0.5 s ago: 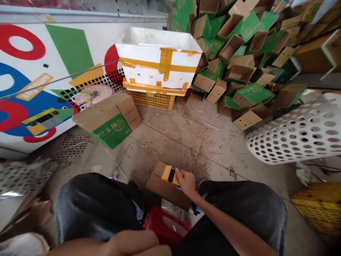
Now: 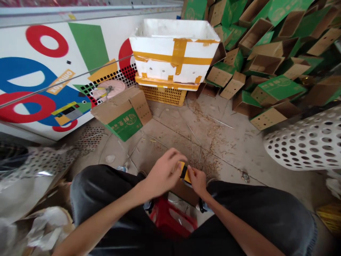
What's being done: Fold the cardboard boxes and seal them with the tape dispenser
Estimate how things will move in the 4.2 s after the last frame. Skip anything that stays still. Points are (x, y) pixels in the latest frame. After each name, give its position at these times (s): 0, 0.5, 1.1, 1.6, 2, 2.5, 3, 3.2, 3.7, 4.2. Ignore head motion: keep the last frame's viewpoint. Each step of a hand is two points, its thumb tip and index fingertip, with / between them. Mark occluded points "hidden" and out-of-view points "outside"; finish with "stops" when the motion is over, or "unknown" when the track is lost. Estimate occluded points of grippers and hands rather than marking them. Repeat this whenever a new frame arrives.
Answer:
yellow tape dispenser: (185, 172) (186, 173) (183, 172) (179, 170) (176, 168) (176, 171) (179, 175) stops
small brown and green cardboard box: (181, 187) (181, 187) (181, 187) (181, 187) (181, 187) (181, 187) (181, 187) (181, 187) (181, 187) (177, 178)
left hand: (179, 165)/(188, 164) (177, 162)/(178, 169) (178, 165)/(178, 169) (173, 161)/(172, 168) (170, 160)/(170, 166) (170, 161)/(169, 167) (137, 145)/(136, 150) (141, 145)/(142, 152) (157, 157)/(154, 163) (162, 163)/(159, 163)
right hand: (188, 165)/(189, 176) (191, 168)/(192, 176) (188, 166)/(189, 176) (184, 165)/(186, 173) (182, 164)/(186, 172) (182, 166)/(184, 174) (186, 171)/(190, 178) (183, 171)/(188, 178) stops

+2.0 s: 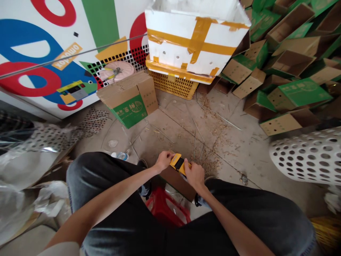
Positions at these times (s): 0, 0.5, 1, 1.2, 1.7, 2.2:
yellow tape dispenser: (180, 164) (179, 166) (181, 171) stops
left hand: (174, 154)/(173, 161) (174, 155)/(173, 162) (142, 134)/(141, 140) (146, 135)/(146, 143) (160, 149)/(156, 154) (164, 155)/(161, 155)
right hand: (186, 160)/(189, 169) (186, 162)/(187, 170) (189, 168)/(192, 175) (186, 167)/(190, 175) stops

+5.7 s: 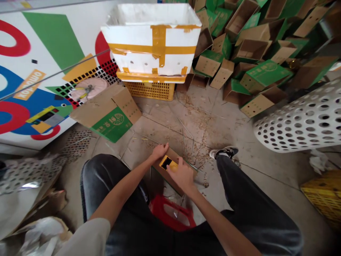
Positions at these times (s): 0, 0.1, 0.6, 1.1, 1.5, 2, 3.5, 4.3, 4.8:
yellow tape dispenser: (168, 164) (167, 165) (173, 167) (182, 177) (183, 175) (184, 177) (183, 177) (201, 198) (212, 205)
small brown and green cardboard box: (172, 171) (171, 170) (176, 168) (181, 173) (182, 173) (183, 174) (185, 171) (188, 172) (185, 170)
left hand: (168, 144)/(165, 148) (167, 144)/(165, 147) (167, 144)/(163, 146) (171, 151)/(175, 147) (179, 154)/(179, 156) (176, 152)/(177, 155) (182, 156)/(180, 159) stops
right hand: (169, 166)/(178, 159) (166, 170)/(175, 157) (174, 176)/(182, 169) (181, 184)/(188, 179) (184, 184)/(190, 177) (187, 185)/(191, 175) (186, 187)/(189, 175) (206, 207)/(208, 196) (213, 215)/(215, 205)

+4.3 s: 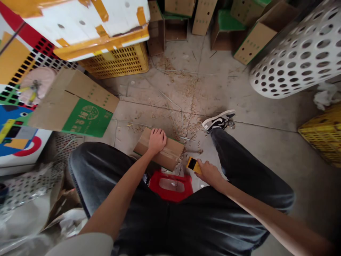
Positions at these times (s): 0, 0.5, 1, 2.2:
yellow tape dispenser: (194, 166) (205, 169) (192, 159) (193, 115)
small brown and green cardboard box: (160, 150) (160, 150) (161, 149) (155, 134)
left hand: (166, 134)/(165, 136) (166, 134)/(165, 135) (166, 134)/(165, 135) (152, 133)/(157, 120)
right hand: (199, 172)/(201, 162) (206, 177)/(209, 168) (187, 161)/(190, 156) (190, 107)/(198, 108)

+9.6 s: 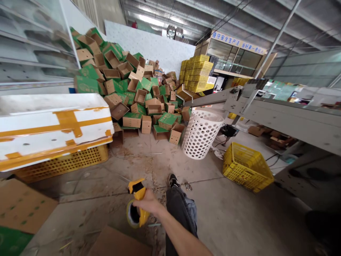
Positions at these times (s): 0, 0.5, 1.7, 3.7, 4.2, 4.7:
yellow tape dispenser: (138, 203) (135, 198) (132, 192) (137, 189) (139, 189) (137, 187)
small brown and green cardboard box: (120, 244) (120, 244) (105, 255) (115, 254) outside (124, 238)
right hand: (134, 206)/(137, 201) (131, 202)/(133, 199) (126, 199)/(131, 194) (132, 196)/(136, 190) stops

